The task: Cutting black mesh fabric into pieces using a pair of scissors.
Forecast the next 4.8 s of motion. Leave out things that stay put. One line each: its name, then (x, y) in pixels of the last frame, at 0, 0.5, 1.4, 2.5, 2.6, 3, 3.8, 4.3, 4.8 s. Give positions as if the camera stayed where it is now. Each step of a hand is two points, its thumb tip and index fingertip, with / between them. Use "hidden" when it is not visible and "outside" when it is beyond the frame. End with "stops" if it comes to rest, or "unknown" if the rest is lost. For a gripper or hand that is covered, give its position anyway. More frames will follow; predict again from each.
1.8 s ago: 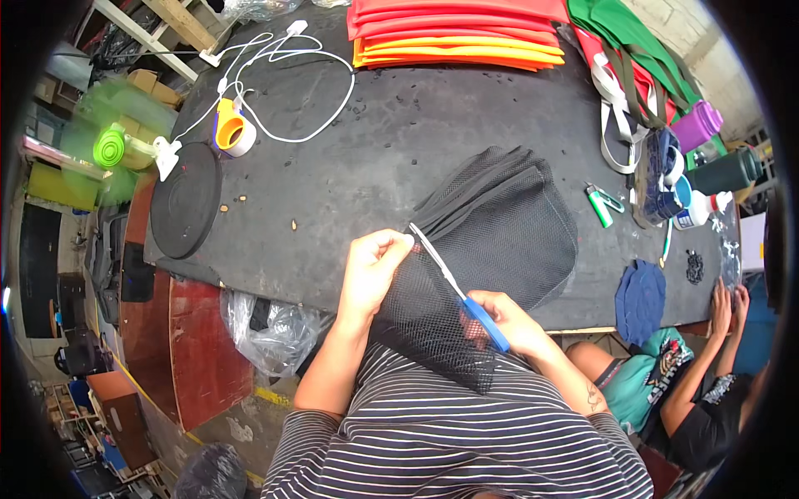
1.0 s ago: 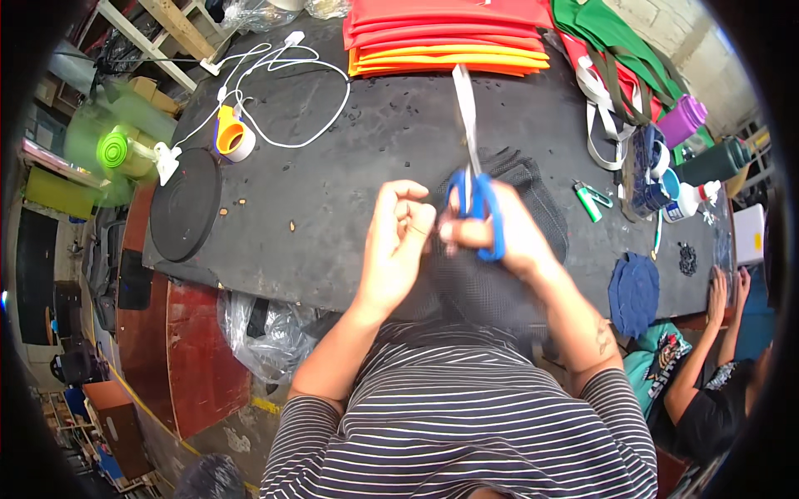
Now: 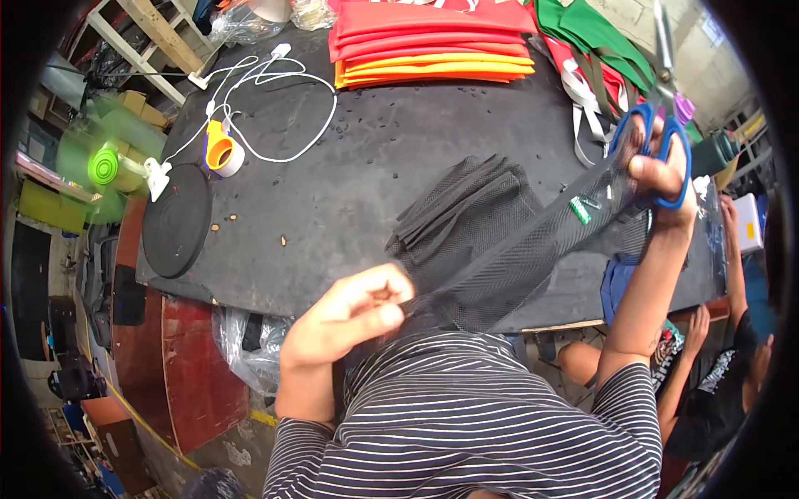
blue-handled scissors: (662, 105) (579, 147) (456, 292) (466, 280) (483, 235) (596, 65) (680, 47) (619, 111) (494, 268)
black mesh fabric: (512, 256) (459, 264) (453, 263) (441, 271) (436, 280) (491, 239) (527, 217) (485, 265) (443, 273)
left hand: (400, 316)/(401, 309) (389, 257)/(387, 260) (401, 251)/(407, 254) (401, 251)/(406, 254) (416, 250)/(418, 252) (430, 267)/(435, 257) (476, 267)/(464, 223) (404, 283)/(398, 281) (398, 243)/(401, 250)
right hand: (638, 167)/(635, 136) (552, 162)/(560, 165) (458, 319)/(463, 325) (451, 309)/(460, 303) (454, 284)/(463, 265) (568, 104)/(556, 81) (668, 76)/(644, 48) (597, 157)/(596, 132) (508, 294)/(490, 302)

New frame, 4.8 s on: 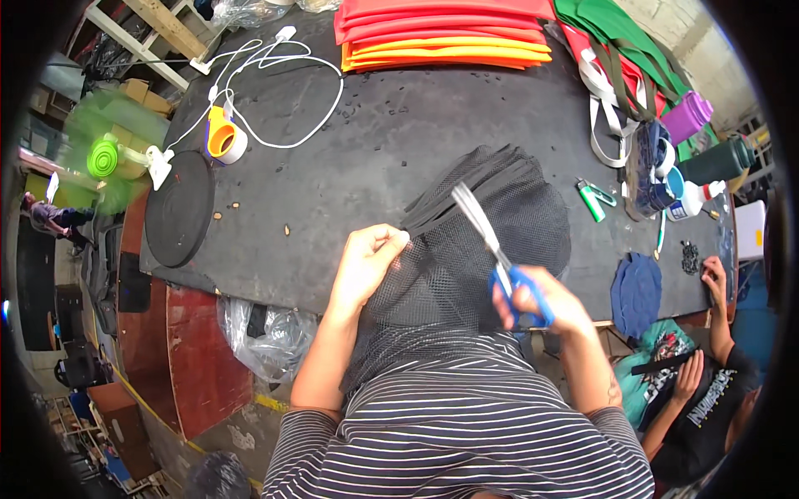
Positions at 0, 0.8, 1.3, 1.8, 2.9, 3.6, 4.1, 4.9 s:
blue-handled scissors: (506, 267) (452, 289) (453, 293) (454, 294) hidden (604, 136) (480, 305) (460, 297)
black mesh fabric: (452, 268) (457, 260) (456, 260) (456, 262) (548, 230) (471, 261) (466, 262) (461, 263)
left hand: (406, 236)/(409, 243) (391, 243)/(402, 247) (387, 242)/(398, 246) (390, 242)/(400, 246) (468, 245)/(468, 226) (404, 243)/(406, 245) (401, 240)/(406, 243) (398, 245)/(402, 245)
right hand: (519, 296)/(499, 301) (457, 312)/(455, 322) (449, 319)/(453, 323) (449, 319)/(454, 320) (710, 60)/(696, 37) (577, 150)/(583, 154) (481, 332)/(483, 336) (459, 331)/(458, 324)

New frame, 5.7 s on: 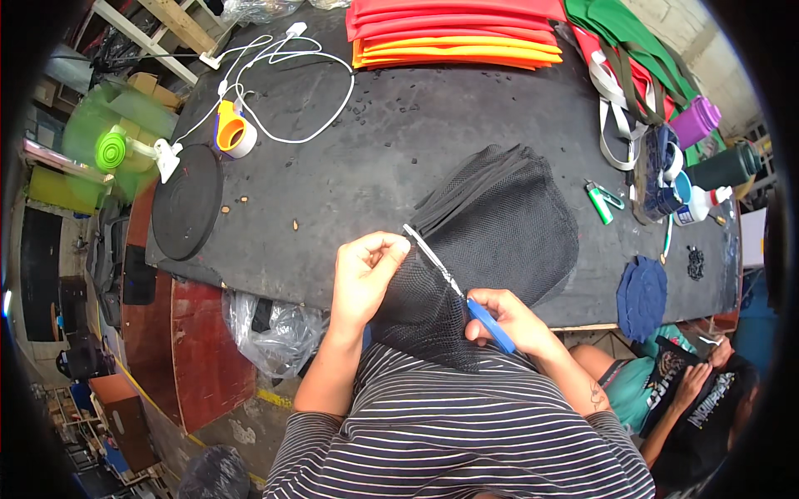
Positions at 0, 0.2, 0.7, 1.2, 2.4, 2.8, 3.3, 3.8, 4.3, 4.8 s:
blue-handled scissors: (464, 297) (464, 297) (512, 191) hidden (500, 274) (478, 295) (471, 289) (464, 286) (462, 290) (508, 214)
black mesh fabric: (467, 262) (467, 262) (464, 284) (541, 207) (461, 275) (469, 264) (467, 262) (467, 260) (464, 261) (458, 298)
left hand: (404, 246)/(408, 247) (405, 246)/(409, 247) (430, 222)/(430, 218) (492, 236)/(481, 184) (409, 239)/(415, 242) (401, 237)/(414, 241) (399, 236)/(412, 242) (399, 239)/(414, 244) (400, 239)/(413, 245) (437, 239)/(443, 230)
right hand: (461, 334)/(468, 325) (457, 328)/(475, 328) (478, 247)/(482, 219) unknown

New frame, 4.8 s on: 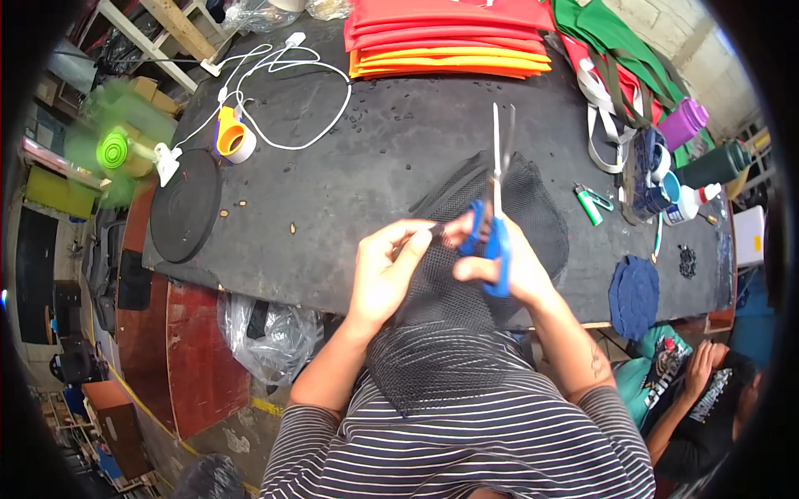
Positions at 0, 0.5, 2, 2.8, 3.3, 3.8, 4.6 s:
blue-handled scissors: (496, 212) (705, 47) (666, 127) (480, 305) (459, 293) (458, 296) (475, 278)
black mesh fabric: (449, 293) (549, 200) (518, 273) (450, 276) (463, 258) (461, 255) (445, 263)
left hand: (428, 237)/(434, 229) (460, 252)/(456, 205) (408, 335)/(415, 331) (400, 241)/(407, 247) (404, 246)/(414, 249) (400, 246)/(409, 251) (408, 243)/(414, 248)
right hand: (452, 271)/(468, 230) (680, 43)/(672, 30) (650, 197)/(633, 152) (484, 333)/(483, 336) (461, 320)/(463, 324) (456, 324)/(461, 327) (463, 301)/(468, 305)

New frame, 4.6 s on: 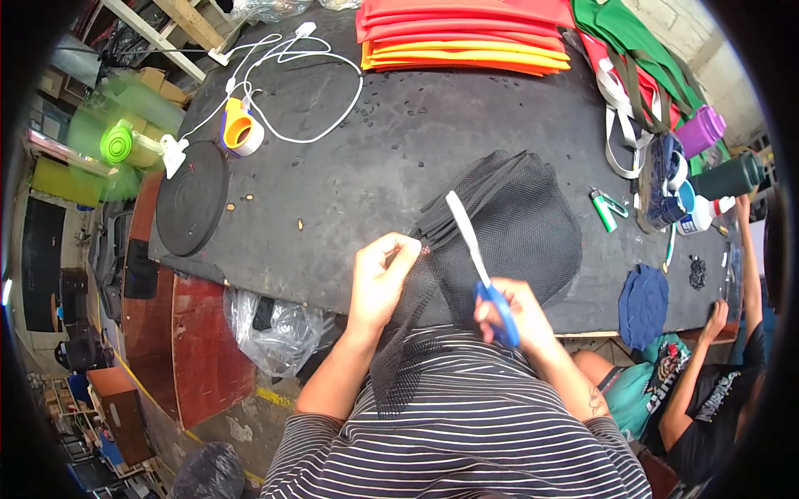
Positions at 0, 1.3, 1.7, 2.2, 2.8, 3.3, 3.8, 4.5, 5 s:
blue-handled scissors: (487, 284) hidden (610, 128) (511, 294) (475, 296) (473, 302) (474, 300) (710, 126) (734, 125)
black mesh fabric: (457, 268) (560, 262) (488, 271) (468, 279) (474, 267) (471, 270) (473, 271) (534, 258) (542, 258)
left hand: (419, 246)/(425, 251) (454, 267)/(452, 262) (412, 260)/(415, 262) (415, 242)/(421, 248) (419, 242)/(430, 247) (416, 244)/(424, 251) (422, 245)/(427, 251) (499, 287)/(499, 257) (515, 304)/(513, 286)
right hand: (473, 308)/(478, 312) (723, 143)/(711, 114) (584, 163)/(593, 151) (511, 329)/(507, 320) (472, 321)/(477, 325) (468, 338)/(479, 332) (463, 329)/(477, 330) (676, 168)/(674, 138) (704, 145)/(702, 128)

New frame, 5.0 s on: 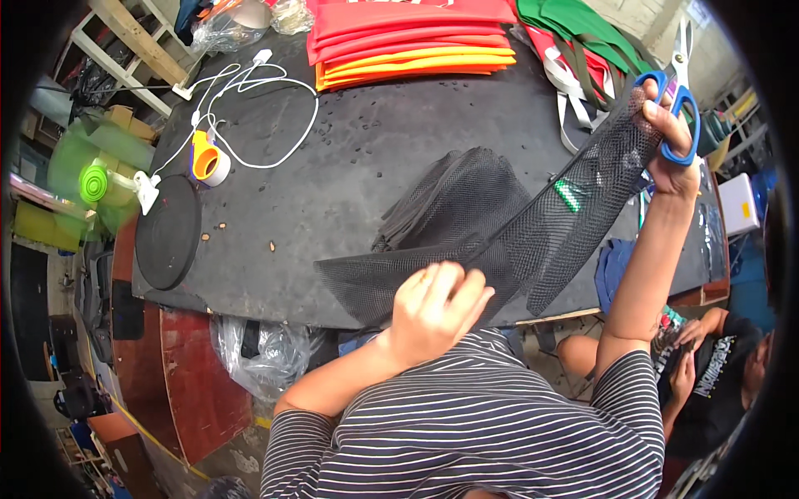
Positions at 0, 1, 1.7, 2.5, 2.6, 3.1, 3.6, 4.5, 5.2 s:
blue-handled scissors: (677, 82) (536, 175) (449, 289) (442, 293) (442, 292) (460, 244) (541, 71) (685, 52) (586, 123)
black mesh fabric: (499, 243) (445, 258) (444, 259) (440, 261) (440, 262) (428, 273) (467, 242) (507, 229) (466, 242)
left hand: (482, 293)/(476, 275) (377, 245)/(381, 249) (383, 245)/(389, 247) (379, 245)/(385, 249) (380, 245)/(386, 249) (392, 238)/(398, 246) (421, 210)/(402, 176) (462, 255)/(457, 253) (378, 270)/(405, 256)
right hand: (648, 108)/(645, 93) (528, 197)/(524, 207) (449, 312)/(455, 318) (438, 322)/(452, 318) (438, 319)/(453, 318) (450, 274)/(461, 277) (493, 131)/(504, 106) (646, 71)/(648, 54) (560, 158)/(562, 133)

